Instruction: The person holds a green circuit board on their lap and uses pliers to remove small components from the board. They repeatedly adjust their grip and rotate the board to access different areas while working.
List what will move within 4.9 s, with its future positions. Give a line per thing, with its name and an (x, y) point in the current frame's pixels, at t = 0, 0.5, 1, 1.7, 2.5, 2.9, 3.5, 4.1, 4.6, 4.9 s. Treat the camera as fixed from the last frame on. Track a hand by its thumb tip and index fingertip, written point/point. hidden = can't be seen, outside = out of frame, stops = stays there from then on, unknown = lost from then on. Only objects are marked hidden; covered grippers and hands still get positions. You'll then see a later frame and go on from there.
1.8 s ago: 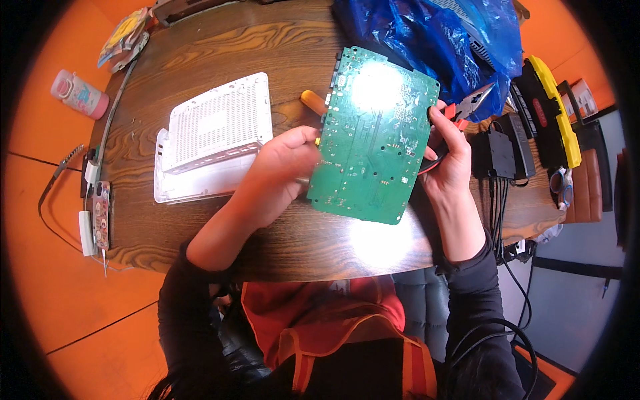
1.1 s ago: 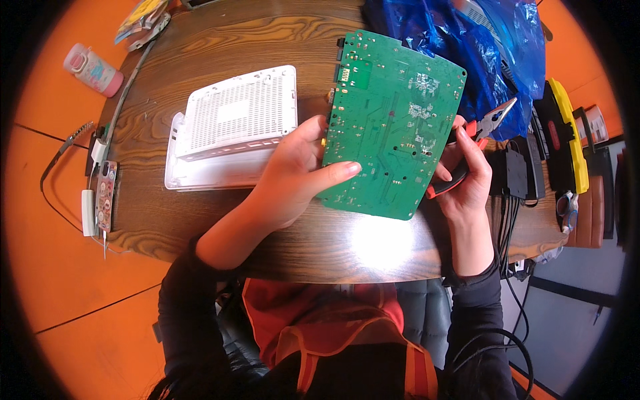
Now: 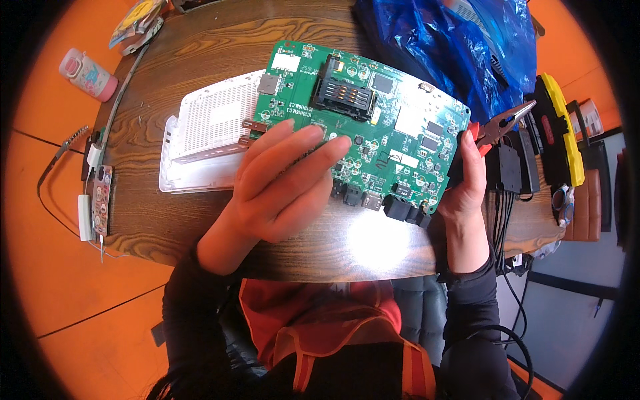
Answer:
green circuit board: (362, 128) (376, 117) (370, 121) (370, 120) (358, 130) (360, 124) (355, 124) (316, 83) (306, 74) (309, 77)
red and black long-nose pliers: (485, 135) (484, 130) (485, 133) (482, 129) (478, 130) (492, 138) (494, 139) (471, 141) (478, 159) (478, 165)
left hand: (320, 173)/(312, 176) (316, 178)/(339, 160) (281, 110)/(289, 86) (290, 109)/(301, 86) (293, 105)/(314, 103) (274, 116)/(292, 104) (256, 130)/(265, 109) (250, 104)/(264, 86) (208, 117)/(227, 92) (219, 121)/(228, 92)
right hand: (463, 124)/(442, 113) (465, 118)/(458, 117) (461, 123)/(457, 119) (461, 118)/(455, 114) (462, 125)/(450, 122) (479, 131)/(461, 118) (481, 128)/(460, 121) (446, 147)/(437, 134) (440, 200)/(445, 157) (436, 203)/(442, 167)

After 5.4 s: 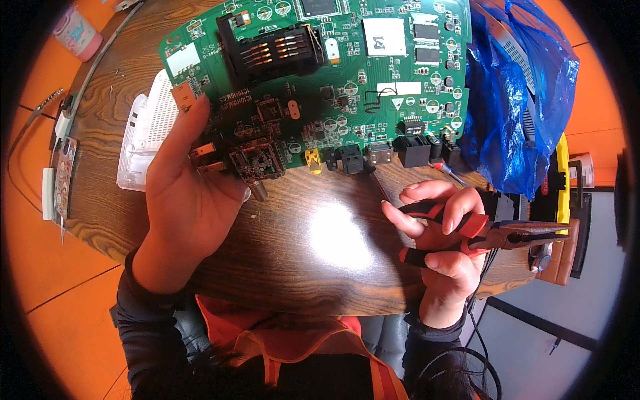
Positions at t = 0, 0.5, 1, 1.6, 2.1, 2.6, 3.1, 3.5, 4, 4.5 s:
green circuit board: (320, 82) (336, 93) (344, 98) (344, 101) (339, 109) (330, 108) (324, 101) (321, 95) (321, 89) (330, 95)
red and black long-nose pliers: (486, 235) (483, 234) (482, 234) (482, 233) (478, 232) (475, 232) (473, 233) (470, 234) stops
left hand: (192, 108)/(226, 79) (200, 109)/(239, 90) (203, 113)/(238, 96) (208, 110)/(242, 99) (224, 100)/(249, 104) (228, 105)/(255, 98) (226, 112)/(256, 85) (228, 121)/(264, 82) (242, 130)/(269, 75) (278, 147)/(287, 78)
right hand: (430, 262)/(447, 227) (432, 260)/(445, 224) (429, 262)/(444, 228) (428, 260)/(444, 226) (432, 258)/(441, 215) (430, 256)/(438, 217) (428, 259)/(436, 227) stops

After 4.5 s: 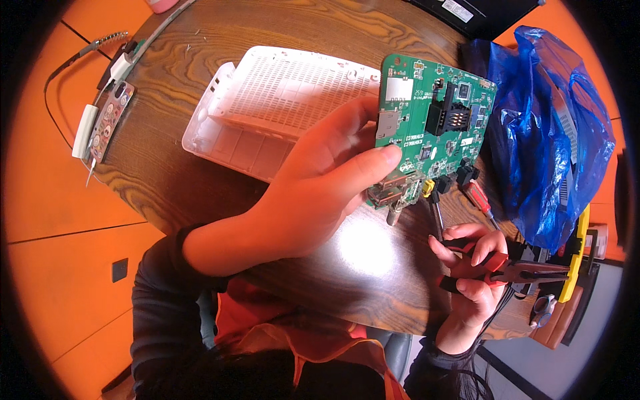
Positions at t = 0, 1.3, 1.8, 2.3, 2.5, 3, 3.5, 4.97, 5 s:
green circuit board: (438, 130) (421, 132) (444, 133) (436, 159) (438, 174) (439, 196) (446, 188) (372, 216) (372, 217)
red and black long-nose pliers: (502, 270) (493, 269) (524, 265) (484, 322) (476, 320) (474, 318) (473, 325) (456, 341) (447, 344)
left hand: (385, 161)/(401, 101) (348, 163)/(368, 99) (337, 128)/(367, 79) (334, 136)/(364, 78) (329, 152)/(361, 84) (326, 162)/(361, 94) (354, 160)/(393, 101) (345, 176)/(378, 162) (346, 177)/(378, 163)
right hand: (461, 285)/(476, 258) (457, 282)/(468, 260) (514, 254)/(511, 250) (476, 317)/(468, 310) (470, 314)/(463, 308) (464, 313)/(457, 308) (446, 325)/(467, 302) (436, 342)/(442, 334) (427, 348)/(431, 341)

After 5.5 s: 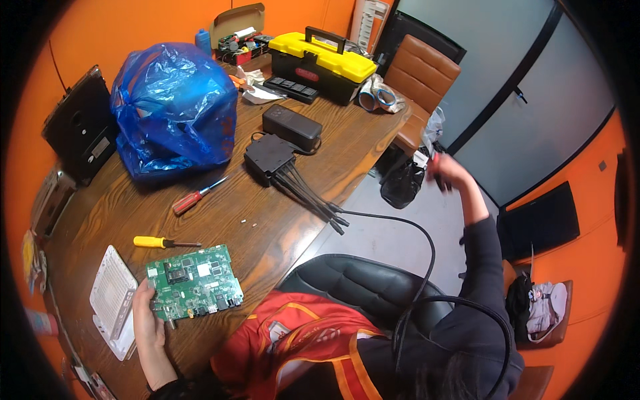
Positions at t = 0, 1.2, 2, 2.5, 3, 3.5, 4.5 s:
green circuit board: (194, 283) (178, 312) (178, 312) (178, 312) (178, 312) (178, 312) (233, 323)
red and black long-nose pliers: (436, 165) (341, 42) (148, 173) (102, 238) (115, 305) (159, 343) (265, 126)
white knit work glove: hidden (269, 93) (164, 217) (143, 275) (92, 301) (118, 306) (254, 370)
left hand: (150, 290)/(155, 273) (266, 236)/(263, 200) (136, 202)/(155, 192) (109, 223)/(117, 206) (83, 235)/(90, 219) (128, 288)/(134, 274) (235, 340)/(233, 329)
right hand: (430, 174)/(431, 176) (321, 63)/(312, 46) (153, 212)/(137, 184) (107, 265)/(94, 256) (113, 321)/(102, 309) (171, 355)/(157, 348) (254, 144)/(236, 133)

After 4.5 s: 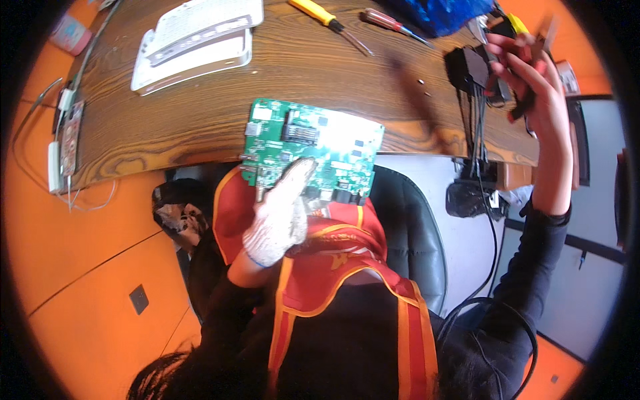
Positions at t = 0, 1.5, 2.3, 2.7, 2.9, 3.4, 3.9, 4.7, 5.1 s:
green circuit board: (313, 150) (286, 147) (253, 177) (258, 177) (264, 180) (258, 186) (254, 182) (258, 178) (265, 185)
red and black long-nose pliers: (532, 62) (436, 244) (368, 152) (368, 153) (369, 160) (370, 179) (361, 182) (355, 184) (354, 185)
white knit work glove: (280, 215) (261, 215) (250, 252) (257, 258) (257, 259) (240, 259) (238, 257) (277, 256) (290, 258)
left hand: (299, 167)/(305, 156) (271, 166)/(279, 149) (278, 225)/(268, 194) (277, 230)/(276, 199) (278, 232)/(282, 201) (279, 234)/(274, 213) (281, 226)/(276, 206) (292, 220)/(291, 191) (306, 207)/(282, 166)
right hand: (515, 58)/(504, 37) (438, 252)/(434, 224) (387, 167)/(372, 133) (390, 168)/(376, 138) (391, 172)/(382, 145) (383, 198)/(374, 164) (371, 208)/(368, 177) (357, 216)/(356, 181) (354, 221)/(356, 191)

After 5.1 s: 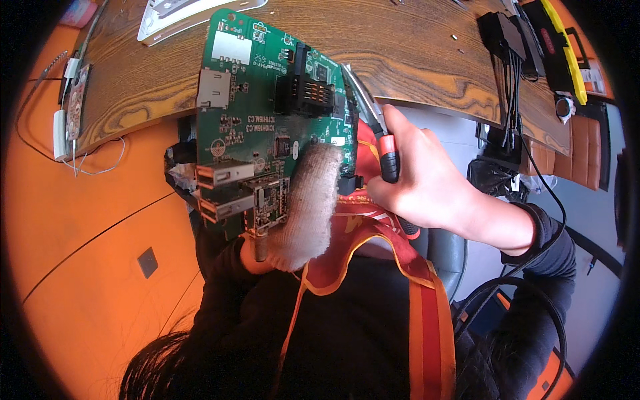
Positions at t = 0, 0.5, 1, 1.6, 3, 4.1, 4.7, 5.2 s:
green circuit board: (280, 125) (279, 101) (277, 90) (343, 124) (258, 63) (298, 81) (302, 85) (319, 114)
red and black long-nose pliers: (382, 135) (401, 119) (402, 119) (401, 106) (416, 222) (410, 78) (405, 91) (419, 122)
white knit work glove: (305, 212) (260, 193) (296, 195) (289, 160) (258, 148) (304, 171) (304, 178) (327, 186)
left hand: (328, 150)/(301, 105) (299, 159)/(282, 123) (328, 132)/(313, 84) (345, 136)/(313, 68) (252, 84)/(271, 58) (312, 100)/(325, 73) (304, 114)/(309, 90) (312, 125)/(341, 114)
right hand: (381, 176)/(384, 143) (403, 151)/(410, 101) (396, 153)/(403, 118) (392, 160)/(377, 134) (436, 299)/(352, 228) (425, 110)/(427, 66) (414, 124)/(424, 86) (399, 167)/(404, 133)

